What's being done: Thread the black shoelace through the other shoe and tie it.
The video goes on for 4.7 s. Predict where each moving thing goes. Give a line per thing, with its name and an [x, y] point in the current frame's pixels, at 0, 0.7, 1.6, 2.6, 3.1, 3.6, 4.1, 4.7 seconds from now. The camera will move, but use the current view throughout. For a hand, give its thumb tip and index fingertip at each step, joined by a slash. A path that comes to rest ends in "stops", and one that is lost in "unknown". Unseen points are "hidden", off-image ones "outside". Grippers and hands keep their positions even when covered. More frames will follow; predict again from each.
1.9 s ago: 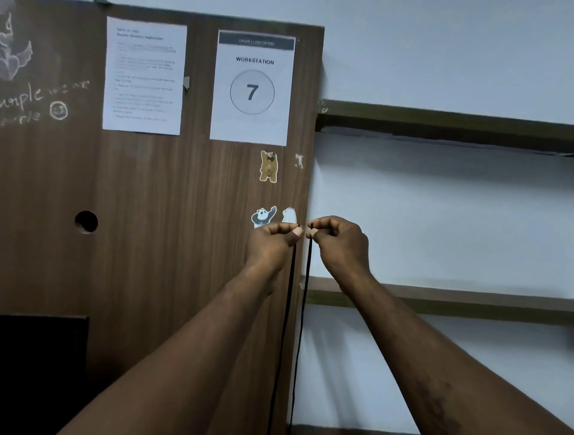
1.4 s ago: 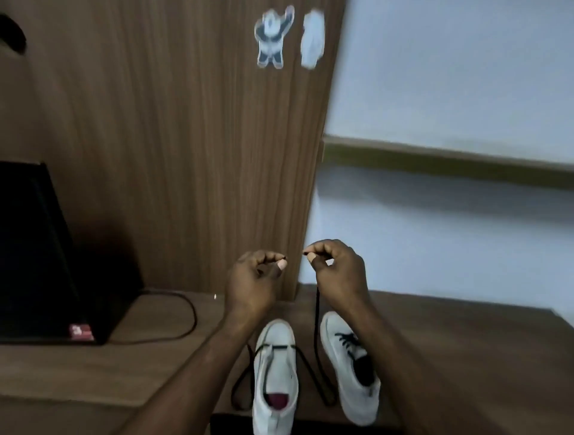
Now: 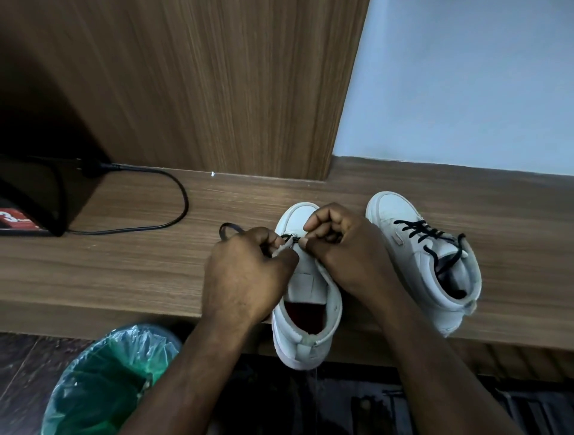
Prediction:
black shoelace: [291, 239] [288, 239] [289, 241] [273, 247] [282, 243] [272, 250] [266, 257] [262, 259]
left hand: [289, 248]/[286, 250] [277, 224]/[284, 247] [281, 243]/[282, 242] [255, 252]/[256, 259] [278, 247]/[277, 248] [251, 256]/[249, 251] [233, 254]/[228, 255] [228, 257]/[225, 260]
right hand: [302, 241]/[306, 232] [291, 247]/[301, 239] [299, 237]/[296, 239] [305, 252]/[299, 239] [304, 248]/[294, 240] [306, 247]/[297, 235] [305, 248]/[295, 236] [301, 248]/[290, 235]

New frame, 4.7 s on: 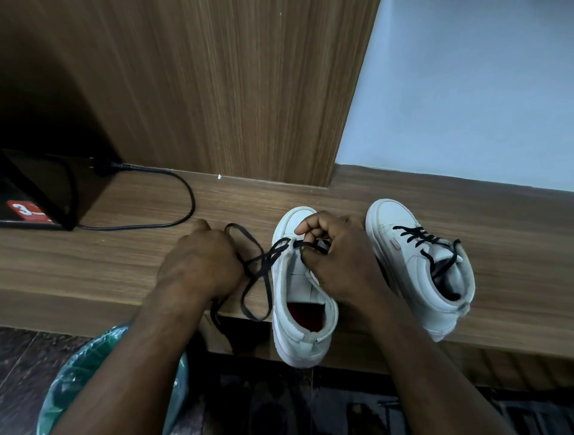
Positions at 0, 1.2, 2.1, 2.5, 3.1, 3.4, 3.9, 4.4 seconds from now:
black shoelace: [269, 257] [271, 255] [285, 244] [286, 243] [287, 243] [284, 245] stops
left hand: [237, 255]/[233, 258] [255, 260]/[252, 264] [279, 257]/[272, 259] [282, 253]/[276, 257] [283, 250]/[280, 251] [280, 256]/[277, 260] [271, 257]/[276, 260] [268, 256]/[273, 263]
right hand: [308, 247]/[298, 234] [307, 247]/[300, 234] [328, 235]/[325, 235] [326, 233]/[324, 237] [326, 230]/[323, 238] [326, 232]/[324, 235] [324, 237]/[321, 235] [322, 237]/[322, 237]

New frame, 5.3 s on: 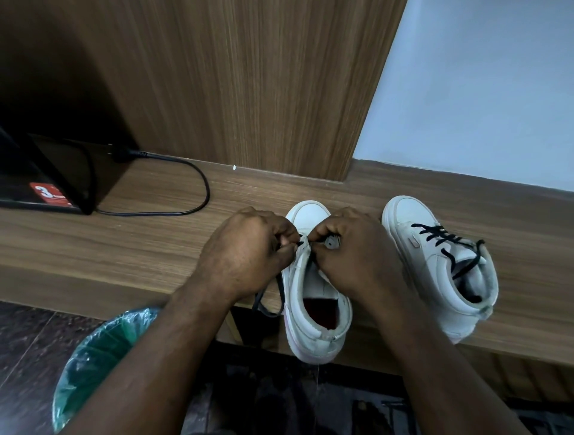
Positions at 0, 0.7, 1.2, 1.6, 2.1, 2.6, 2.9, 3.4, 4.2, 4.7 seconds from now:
black shoelace: [294, 242] [296, 240] [283, 251] [305, 235] [316, 234] [309, 234] [305, 237] [291, 247] [298, 241] [294, 244]
left hand: [293, 243]/[296, 238] [294, 241]/[285, 248] [280, 242]/[284, 250] [306, 228]/[303, 240] [300, 227]/[298, 237] [308, 234]/[308, 238] [302, 247]/[301, 242] [303, 233]/[291, 247] [299, 221]/[292, 228] [284, 228]/[282, 235]
right hand: [310, 243]/[308, 240] [312, 236]/[310, 240] [310, 238]/[313, 234] [321, 244]/[329, 228] [337, 243]/[334, 228] [338, 243]/[324, 230] [337, 243]/[318, 233] [322, 250]/[321, 234] [339, 272]/[343, 238] [328, 271]/[343, 242]

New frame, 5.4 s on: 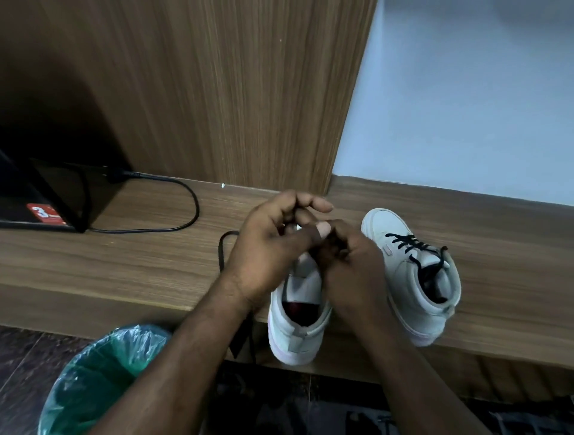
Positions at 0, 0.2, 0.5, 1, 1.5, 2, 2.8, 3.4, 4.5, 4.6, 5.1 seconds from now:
black shoelace: [251, 336] [321, 227] [329, 231] [353, 229] [310, 237] [344, 230] [305, 234] [307, 242] [304, 246] [304, 246] [336, 236]
left hand: [323, 226]/[327, 209] [263, 187]/[261, 173] [278, 212]/[281, 201] [338, 223]/[338, 240] [274, 224]/[276, 233] [333, 233]/[334, 239] [250, 202]/[254, 183] [269, 230]/[269, 235] [262, 235]/[251, 256] [270, 232]/[263, 237] [329, 240]/[324, 249]
right hand: [309, 235]/[307, 231] [374, 224]/[375, 222] [378, 218]/[367, 217] [372, 217]/[357, 220] [373, 221]/[357, 221] [361, 221]/[346, 222] [382, 233]/[371, 228] [382, 227]/[368, 223] [364, 236]/[354, 231] [363, 234]/[351, 229] [350, 231]/[341, 229]

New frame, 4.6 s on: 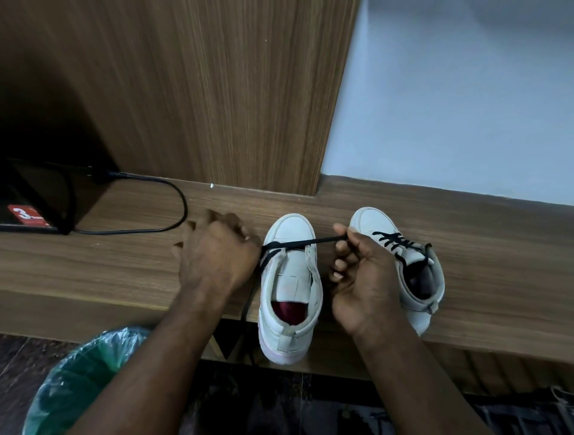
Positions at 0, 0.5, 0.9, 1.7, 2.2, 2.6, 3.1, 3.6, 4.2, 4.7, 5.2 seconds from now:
black shoelace: [287, 245] [317, 235] [290, 241] [285, 244] [308, 247] [310, 245] [305, 246] [312, 249] [304, 247] stops
left hand: [253, 231]/[246, 237] [310, 238]/[305, 248] [270, 231]/[271, 241] [280, 220]/[278, 234] [305, 240]/[299, 251] [310, 244]/[300, 255] [305, 236]/[295, 257] [304, 241]/[296, 256] [298, 236]/[291, 254] [298, 237]/[290, 253] [298, 232]/[287, 251]
right hand: [344, 232]/[332, 227] [331, 229]/[321, 227] [316, 241]/[315, 237] [291, 249]/[302, 244] [324, 253]/[312, 254] [330, 253]/[317, 241] [310, 249]/[308, 252] [324, 243]/[326, 244] [318, 248]/[318, 255] [327, 260]/[331, 273] [326, 256]/[325, 265]

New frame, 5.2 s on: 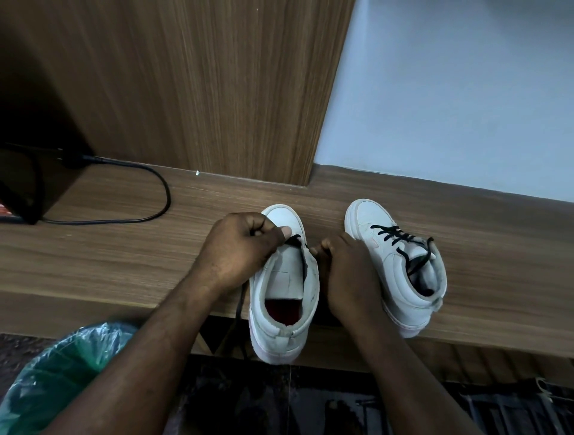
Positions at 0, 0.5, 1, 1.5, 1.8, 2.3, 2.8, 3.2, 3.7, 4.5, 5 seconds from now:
left hand: [290, 224]/[279, 244] [292, 217]/[278, 238] [279, 190]/[275, 213] [282, 190]/[273, 216] [277, 198]/[268, 224] [278, 197]/[274, 217] [283, 208]/[281, 220] [284, 209]/[279, 223] [282, 211]/[277, 225] [284, 205]/[279, 215] [295, 216]/[283, 226]
right hand: [319, 249]/[318, 259] [316, 246]/[312, 250] [315, 249]/[310, 247] [312, 249]/[309, 246] [321, 260]/[313, 259] [316, 252]/[309, 246] [315, 248]/[312, 244] [318, 257]/[308, 239] [317, 260]/[310, 246] stops

